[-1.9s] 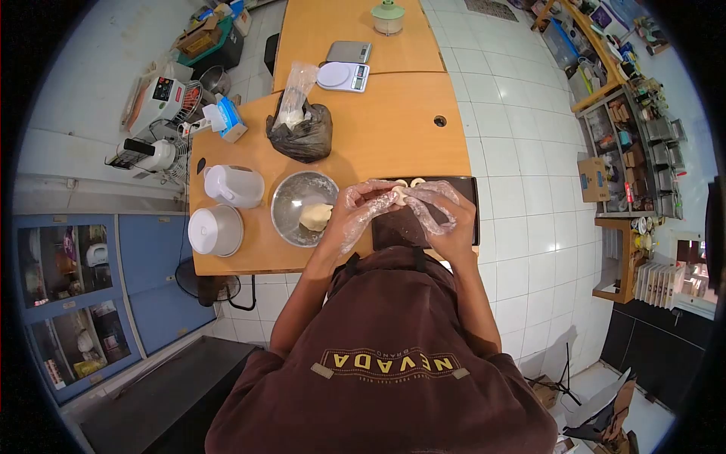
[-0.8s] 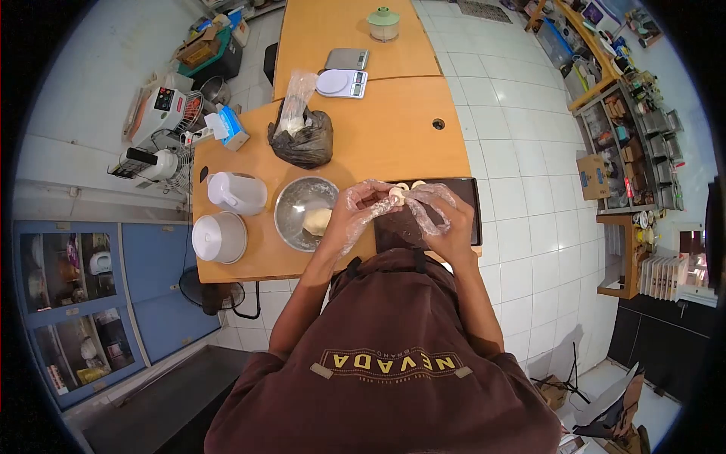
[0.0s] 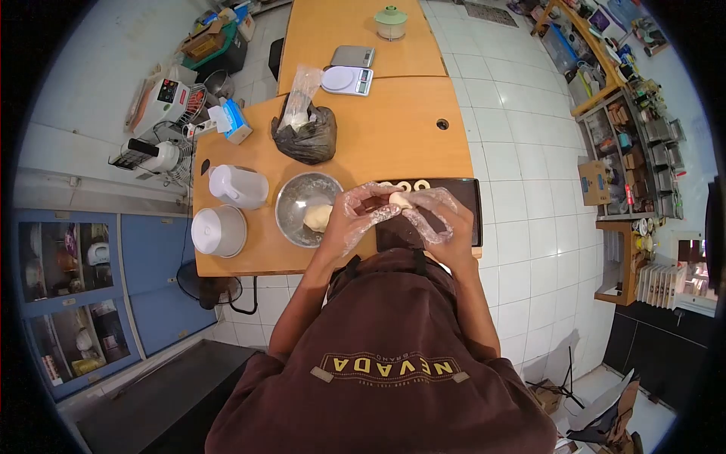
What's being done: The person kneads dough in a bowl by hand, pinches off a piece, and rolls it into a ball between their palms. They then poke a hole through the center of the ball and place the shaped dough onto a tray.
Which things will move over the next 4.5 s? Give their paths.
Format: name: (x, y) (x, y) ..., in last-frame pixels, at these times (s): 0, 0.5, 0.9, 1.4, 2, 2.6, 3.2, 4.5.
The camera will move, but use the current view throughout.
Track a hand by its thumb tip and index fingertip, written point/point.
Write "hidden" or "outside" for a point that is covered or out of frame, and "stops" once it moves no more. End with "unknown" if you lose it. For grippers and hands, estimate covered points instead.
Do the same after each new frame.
small piece of pale dough: (399, 201) (398, 198) (398, 199) (397, 201) (397, 203) (375, 207) (369, 205) (392, 233)
left hand: (395, 211)/(397, 191) (395, 211)/(395, 187) (394, 209)/(394, 187) (393, 208)/(396, 190) (343, 183)/(389, 155) (327, 162)/(394, 144) (329, 159)/(386, 142) (314, 247)/(364, 142)
right hand: (412, 212)/(411, 198) (410, 208)/(413, 194) (411, 206)/(414, 193) (413, 211)/(415, 199) (411, 205)/(408, 194) (391, 213)/(389, 201) (377, 233)/(376, 202) unknown

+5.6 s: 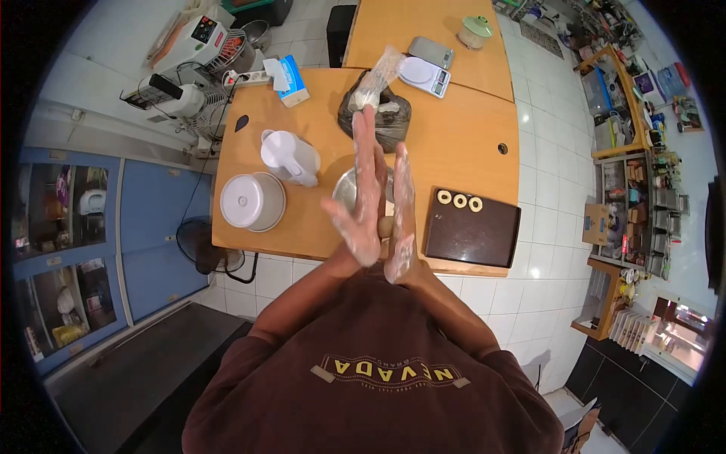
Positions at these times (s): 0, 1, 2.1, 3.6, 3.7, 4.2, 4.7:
small piece of pale dough: (386, 227) (291, 220) (273, 233) (280, 244) (279, 241) (251, 247) (242, 251)
left hand: (328, 214)/(360, 118) (214, 215)/(275, 115) (224, 230)/(284, 123) (243, 231)/(297, 148) (226, 239)/(281, 150) (181, 259)/(231, 143) (179, 256)/(225, 136)
right hand: (399, 247)/(399, 156) (297, 226)/(314, 155) (286, 258)/(312, 166) (266, 234)/(314, 150) (287, 236)/(323, 149) (278, 254)/(308, 154) (267, 269)/(283, 174)

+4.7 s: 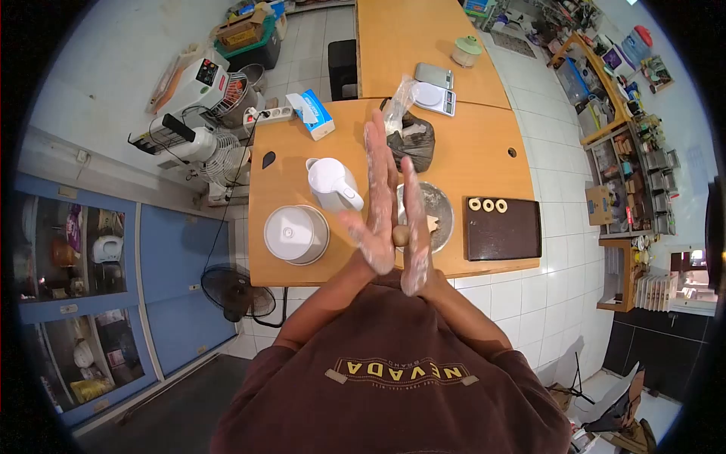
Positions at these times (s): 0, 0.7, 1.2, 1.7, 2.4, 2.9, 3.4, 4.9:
small piece of pale dough: (400, 235) (400, 241) (401, 237) (400, 243) (421, 239) (407, 237) (404, 239) (402, 247)
left hand: (344, 242)/(374, 128) (341, 278)/(369, 148) (358, 236)/(384, 145) (357, 224)/(381, 155) (357, 263)/(410, 155) (330, 239)/(388, 136) (368, 243)/(396, 148) (347, 239)/(382, 140)
right hand: (425, 249)/(411, 169) (421, 233)/(424, 154) (412, 232)/(417, 168) (404, 264)/(411, 191) (445, 237)/(451, 160) (424, 248)/(431, 167) (427, 256)/(426, 170) (399, 233)/(420, 173)

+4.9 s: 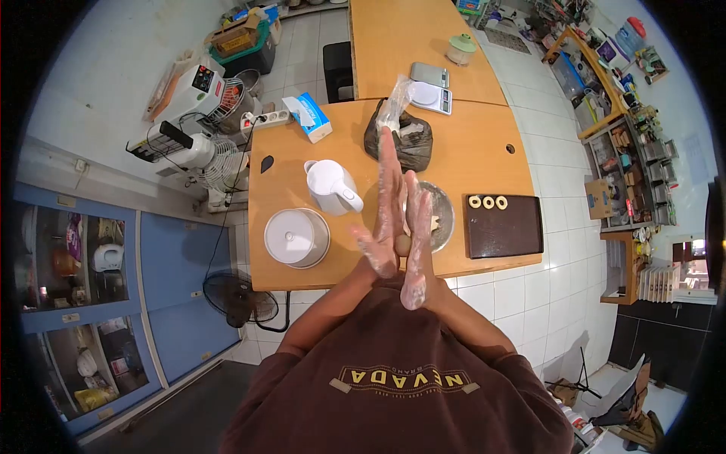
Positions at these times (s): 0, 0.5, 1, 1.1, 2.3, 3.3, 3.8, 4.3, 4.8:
small piece of pale dough: (403, 244) (413, 250) (401, 230) (400, 229) (391, 236) (423, 220) (400, 233) (387, 240) (393, 240)
left hand: (347, 237)/(379, 138) (360, 245)/(398, 155) (362, 182)/(417, 161) (358, 182)/(414, 160) (363, 182)/(416, 167) (354, 181)/(401, 161) (358, 185)/(407, 168) (373, 185)/(419, 170) (379, 184)/(424, 166)
right hand: (399, 230)/(419, 170) (406, 251)/(432, 170) (443, 227)/(454, 170) (429, 232)/(436, 187) (401, 251)/(405, 225) (428, 228)/(423, 210) (400, 248)/(403, 224) (412, 245)/(436, 206) (395, 244)/(438, 204)

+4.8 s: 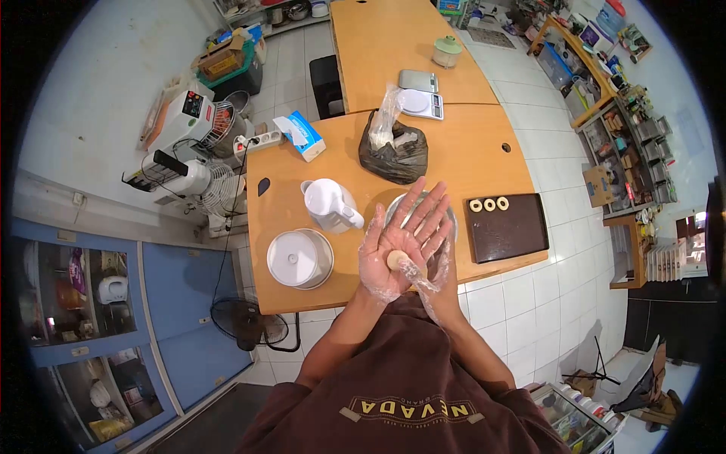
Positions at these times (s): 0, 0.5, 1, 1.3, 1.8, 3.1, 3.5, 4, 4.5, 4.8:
small piece of pale dough: (397, 260) (402, 255) (408, 251) (416, 237) (469, 223) (557, 211) (565, 209) (561, 202) stops
left hand: (377, 204)/(423, 181) (371, 198)/(430, 174) (365, 202)/(426, 169) (372, 189)/(426, 160) (431, 173)/(464, 156) (554, 216)/(552, 203) (565, 216)/(562, 203) (560, 207)/(558, 195) (558, 200)/(555, 190) (556, 201)/(554, 190)
right hand: (399, 263)/(440, 217) (399, 260)/(436, 214) (403, 254)/(441, 206) (440, 236)/(472, 198) (472, 233)/(477, 209) (557, 219)/(553, 212) (568, 213)/(562, 210) (563, 205)/(558, 202) stops

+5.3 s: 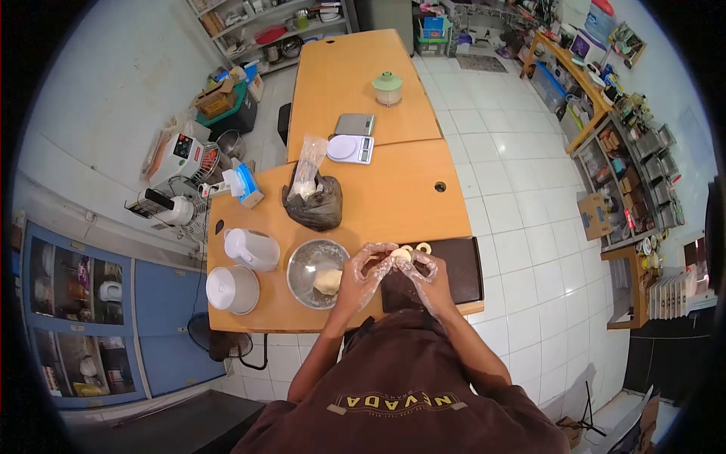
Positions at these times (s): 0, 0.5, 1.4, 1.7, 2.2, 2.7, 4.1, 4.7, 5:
left hand: (392, 263)/(393, 249) (392, 259)/(396, 250) (394, 263)/(397, 252) (389, 261)/(392, 250) (389, 261)/(392, 248) (392, 260)/(397, 247) (397, 278)/(399, 254) (395, 280)/(400, 255) (394, 285)/(401, 258)

